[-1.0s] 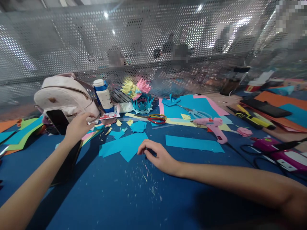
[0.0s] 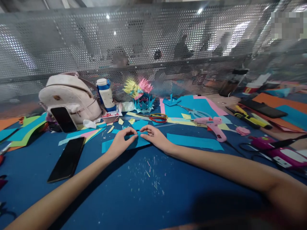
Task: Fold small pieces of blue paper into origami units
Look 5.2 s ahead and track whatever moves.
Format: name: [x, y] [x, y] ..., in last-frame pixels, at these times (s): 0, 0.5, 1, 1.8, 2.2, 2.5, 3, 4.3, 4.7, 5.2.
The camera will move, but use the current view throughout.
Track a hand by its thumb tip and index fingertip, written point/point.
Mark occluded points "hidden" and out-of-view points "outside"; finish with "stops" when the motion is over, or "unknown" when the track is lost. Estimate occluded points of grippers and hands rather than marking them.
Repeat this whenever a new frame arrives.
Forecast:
blue paper piece: [139, 140] [138, 136] [139, 133] [139, 134] [139, 133] [139, 134] [141, 135] [139, 132] [136, 130] [138, 133]
left hand: [137, 135]/[138, 137] [134, 135]/[133, 136] [132, 134]/[128, 136] [132, 135]/[129, 134] [132, 135]/[128, 135] [132, 136]/[128, 137] [133, 137]/[130, 138] [131, 133]/[127, 135] [127, 131]/[124, 132] [131, 134]/[128, 134]
right hand: [141, 134]/[141, 132] [142, 131]/[144, 132] [144, 131]/[145, 130] [144, 132]/[147, 127] [146, 129]/[149, 128] [147, 126]/[149, 128] [148, 125]/[152, 129] [146, 127]/[152, 133] [145, 130]/[149, 135] [150, 123]/[146, 130]

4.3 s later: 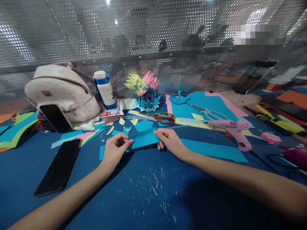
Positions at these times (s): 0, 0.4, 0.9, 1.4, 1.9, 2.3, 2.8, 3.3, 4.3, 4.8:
blue paper piece: [144, 139] [140, 135] [143, 139] [144, 147] [148, 153] [147, 158] [146, 158] [146, 159] stops
left hand: [133, 140]/[128, 142] [129, 136]/[125, 137] [134, 141]/[129, 140] [135, 141]/[132, 141] [139, 148]/[142, 142] [143, 151]/[143, 149] [142, 151]/[144, 150] [143, 151]/[144, 153] [143, 151]/[144, 153] [145, 152]/[145, 156]
right hand: [152, 132]/[159, 140] [151, 135]/[156, 142] [157, 129]/[152, 136] [153, 141]/[149, 142] [146, 152]/[147, 150] [146, 152]/[146, 154] [146, 153]/[146, 155] stops

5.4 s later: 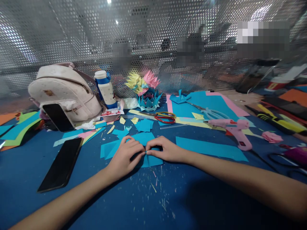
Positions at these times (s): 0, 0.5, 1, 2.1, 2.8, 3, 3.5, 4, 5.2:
blue paper piece: [148, 159] [146, 158] [146, 157] [145, 160] [147, 161] [147, 160] [145, 157] [156, 152] [142, 146]
left hand: [144, 151]/[144, 157] [140, 149]/[138, 154] [141, 148]/[134, 154] [143, 151]/[143, 151] [146, 152]/[144, 157] [146, 152]/[144, 155] [140, 150]/[129, 155] [136, 146]/[126, 151] [141, 148]/[143, 132]
right hand: [146, 153]/[147, 156] [146, 147]/[151, 151] [145, 147]/[152, 152] [146, 149]/[148, 153] [147, 153]/[148, 155] [146, 151]/[148, 154] [145, 146]/[158, 149] [148, 140]/[157, 145] [147, 149]/[142, 146]

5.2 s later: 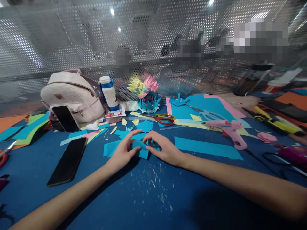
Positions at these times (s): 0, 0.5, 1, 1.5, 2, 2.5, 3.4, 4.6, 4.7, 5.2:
blue paper piece: [142, 144] [141, 144] [141, 147] [142, 147] [142, 145] [142, 146] [143, 145] [144, 150] stops
left hand: [142, 146]/[143, 131] [141, 145]/[140, 134] [143, 150]/[142, 144] [143, 149]/[140, 148] [142, 148]/[138, 145] [143, 146]/[138, 149] [142, 143]/[139, 151] [144, 145]/[144, 153] [143, 146]/[144, 153] [144, 147]/[141, 154]
right hand: [147, 147]/[142, 144] [144, 147]/[143, 144] [144, 145]/[145, 147] [145, 147]/[149, 149] [145, 147]/[146, 147] [145, 146]/[148, 145] [145, 146]/[149, 144] [146, 144]/[150, 148] stops

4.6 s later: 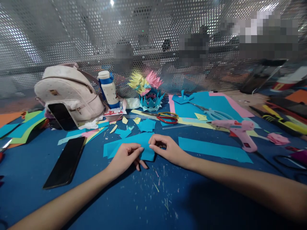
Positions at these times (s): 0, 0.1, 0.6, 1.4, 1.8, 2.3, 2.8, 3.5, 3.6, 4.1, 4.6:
left hand: [146, 147]/[146, 155] [146, 147]/[147, 155] [147, 149]/[144, 157] [144, 146]/[141, 155] [144, 146]/[142, 155] [144, 146]/[142, 155] [143, 144]/[139, 154] [146, 147]/[142, 158] [147, 149]/[146, 161] [148, 151]/[145, 164] [148, 151]/[143, 160]
right hand: [149, 146]/[153, 150] [149, 146]/[153, 150] [149, 146]/[152, 150] [150, 141]/[153, 150] [147, 147]/[154, 152] [146, 150]/[156, 156] [146, 151]/[154, 161] [147, 149]/[155, 152] [148, 150]/[155, 149] [147, 147]/[153, 147] [151, 140]/[158, 150]

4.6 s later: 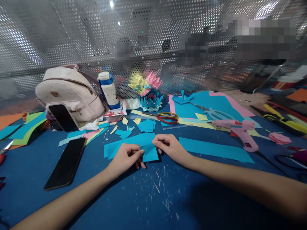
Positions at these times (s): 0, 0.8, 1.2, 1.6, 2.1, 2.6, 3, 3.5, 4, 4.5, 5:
blue paper piece: [150, 153] [146, 157] [147, 156] [149, 158] [148, 159] [148, 160] [148, 160] [149, 161] [148, 158] stops
left hand: [148, 151]/[144, 160] [150, 157]/[144, 150] [146, 150]/[139, 151] [146, 152]/[145, 149] [146, 152]/[146, 152] [146, 151]/[146, 152] [146, 151]/[147, 153] [146, 151]/[147, 154] [146, 152]/[146, 151] [147, 151]/[143, 155] [146, 152]/[143, 152]
right hand: [151, 140]/[158, 151] [150, 148]/[147, 150] [150, 150]/[153, 152] [148, 148]/[149, 149] [148, 152]/[148, 153] [148, 152]/[148, 153] [148, 152]/[148, 154] [148, 152]/[148, 154] [148, 149]/[148, 151] stops

